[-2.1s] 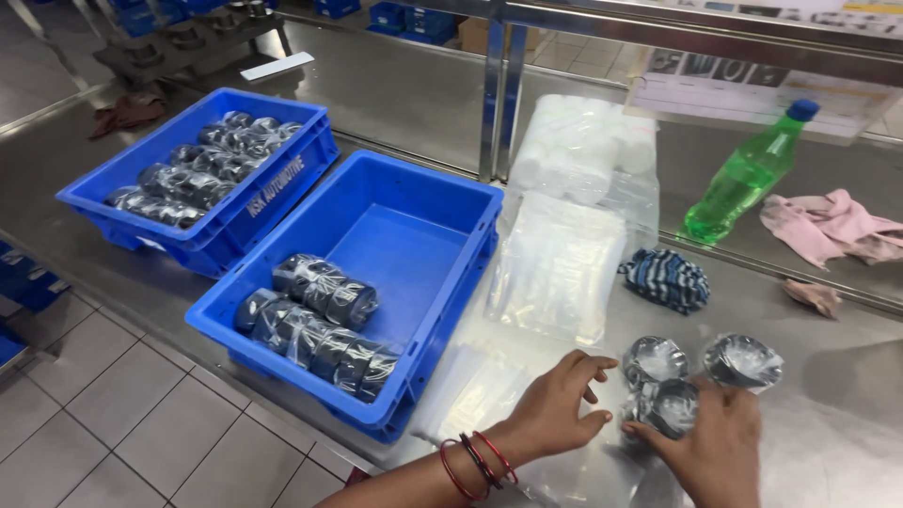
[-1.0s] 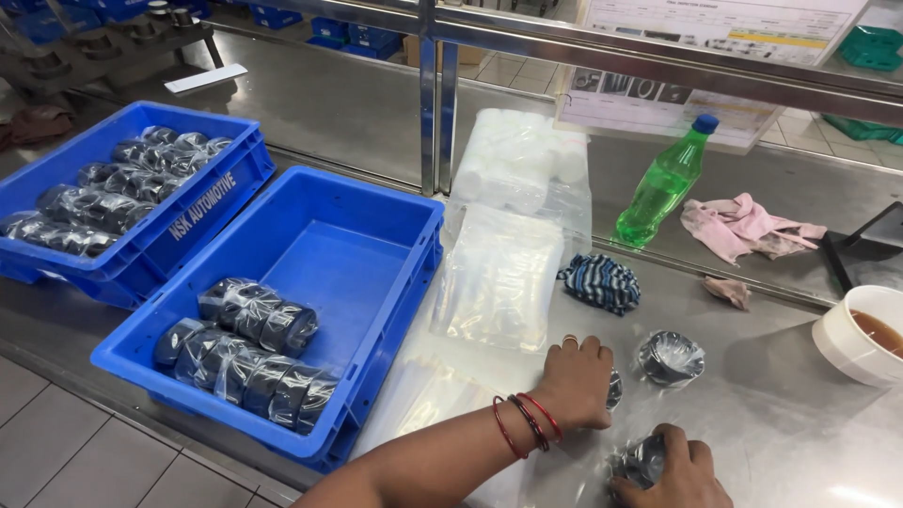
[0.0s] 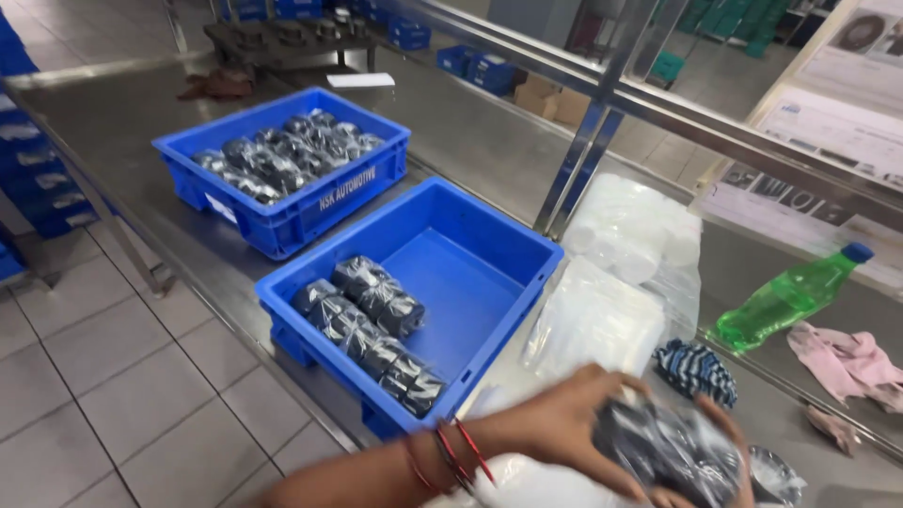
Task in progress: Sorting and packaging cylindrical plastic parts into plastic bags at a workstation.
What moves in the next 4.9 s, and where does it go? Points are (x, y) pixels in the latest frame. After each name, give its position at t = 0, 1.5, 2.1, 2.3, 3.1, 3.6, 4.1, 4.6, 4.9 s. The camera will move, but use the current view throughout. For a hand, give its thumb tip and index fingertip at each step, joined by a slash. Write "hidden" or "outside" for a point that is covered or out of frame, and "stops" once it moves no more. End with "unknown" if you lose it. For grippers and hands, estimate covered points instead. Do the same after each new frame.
black cylindrical parts in clear wrap: (694, 460) (442, 339) (446, 348) stops
bagged black cylindrical part: (631, 430) (423, 330) (412, 327) stops
bagged black cylindrical part: (773, 477) (773, 477) (773, 477) (773, 477) (732, 461) (505, 267) (447, 270) (400, 273) (402, 272)
left hand: (625, 491)/(638, 397) (401, 358)/(458, 334) (417, 348)/(444, 329) (421, 342)/(447, 320) (414, 267)/(411, 259) (370, 194)/(377, 214) (403, 220)/(399, 228) (415, 231)/(413, 245) (415, 242)/(408, 237)
right hand: (635, 498)/(679, 419) (431, 373)/(454, 316) (490, 424)/(481, 391) outside/(633, 474) (690, 463)/(733, 452) (479, 293)/(504, 251) (378, 253)/(398, 258) (402, 284)/(396, 265) (589, 408)/(585, 391)

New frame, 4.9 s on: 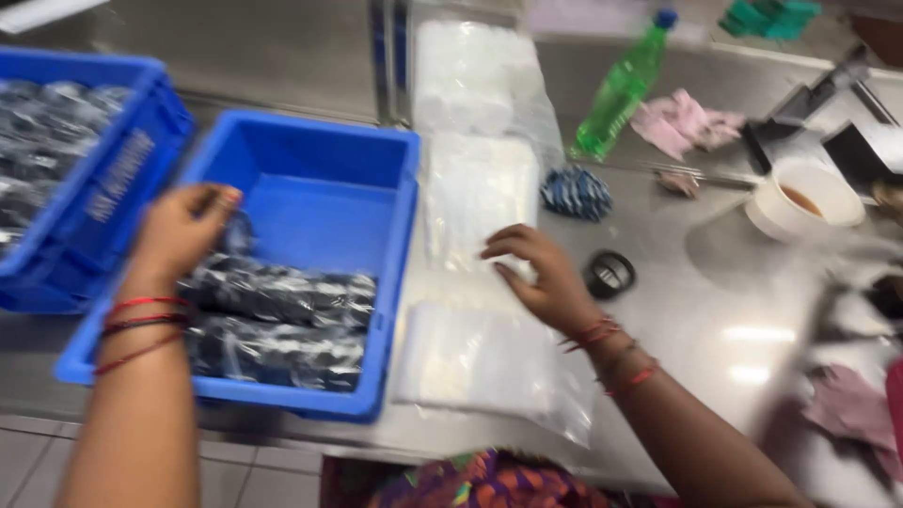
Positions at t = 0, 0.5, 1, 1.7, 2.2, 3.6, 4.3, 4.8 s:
black cylindrical plastic part: (610, 274) (610, 274) (661, 312) (611, 348) (586, 366) (583, 230) stops
black cylindrical plastic part: hidden hidden hidden (689, 288) (689, 288) (656, 361) (594, 360) (555, 359)
left hand: (230, 195)/(219, 192) (488, 343)/(491, 313) (575, 374)/(571, 371) (611, 348)/(605, 339) (571, 380)/(574, 338) (559, 354)/(558, 353) (602, 331)/(597, 324) (555, 373)/(550, 331)
right hand: (494, 270)/(484, 258) (565, 293)/(604, 234) (596, 341)/(629, 290) (614, 373)/(603, 344) (576, 367)/(586, 355) (614, 387)/(648, 331) (590, 383)/(588, 340) (562, 354)/(566, 337)

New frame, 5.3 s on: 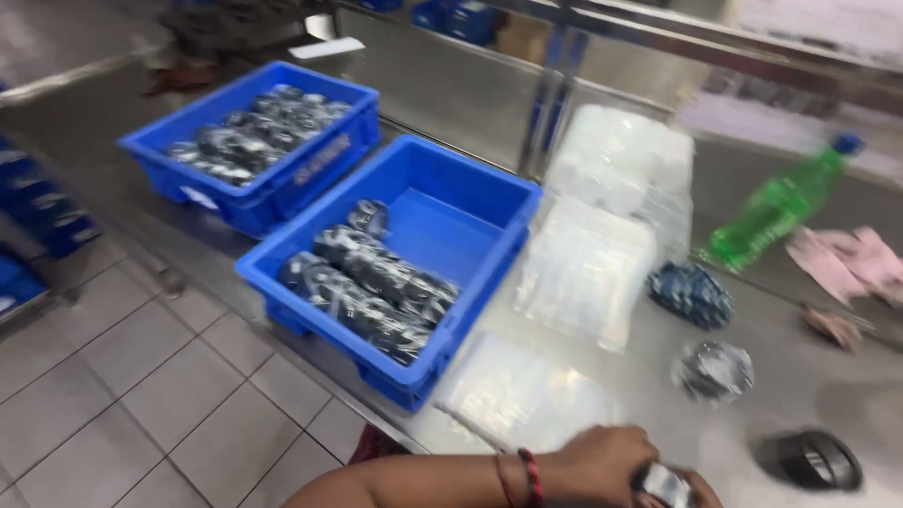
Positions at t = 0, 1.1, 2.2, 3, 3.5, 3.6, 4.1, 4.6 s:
black cylindrical plastic part: (663, 487) (695, 408) stops
black cylindrical plastic part: (815, 461) (830, 493) hidden (675, 480) (744, 392) stops
black cylindrical plastic part: hidden outside outside outside outside (827, 447) outside hidden
left hand: (637, 494)/(638, 475) (660, 492)/(654, 489) (683, 436)/(689, 432) (648, 484)/(642, 461) (629, 484)/(631, 476) (631, 474)/(629, 472) (650, 482)/(650, 475) (704, 472)/(701, 461)

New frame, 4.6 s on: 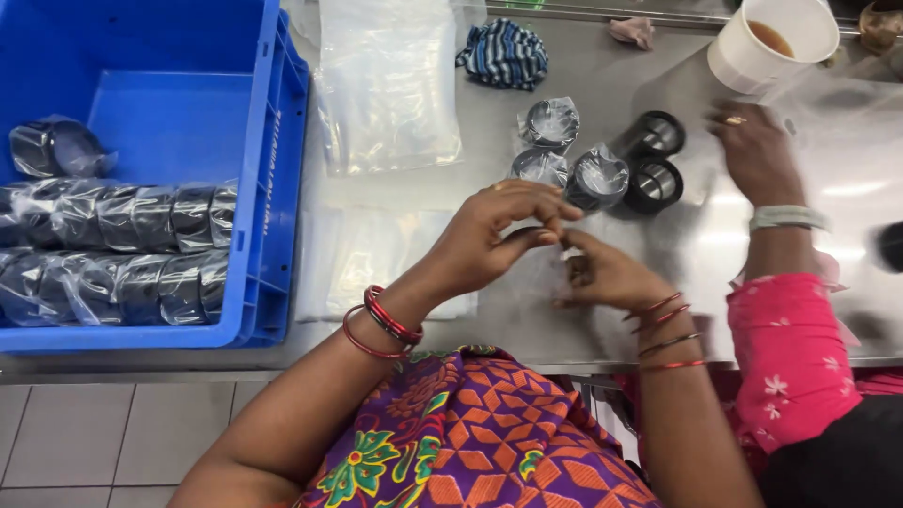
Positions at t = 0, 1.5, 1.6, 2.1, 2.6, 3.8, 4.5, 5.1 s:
black cylindrical plastic part: (652, 185) (652, 185) (652, 185) (567, 276) (511, 267) (531, 260) (548, 230) (524, 214)
black cylindrical plastic part: hidden hidden hidden (685, 176) (685, 176) (685, 176) (685, 176) (614, 233)
left hand: (547, 239)/(543, 230) (495, 278)/(496, 277) (498, 284)/(498, 280) (505, 267)/(503, 259) (509, 247)/(506, 238) (517, 265)/(515, 239) (481, 276)/(480, 261) (498, 288)/(497, 281)
right hand: (552, 296)/(543, 240) (582, 212)/(623, 128) (603, 198)/(642, 123) (564, 303)/(565, 237) (535, 302)/(537, 250) (518, 267)/(542, 249) (556, 263)/(553, 222) (590, 257)/(641, 195)

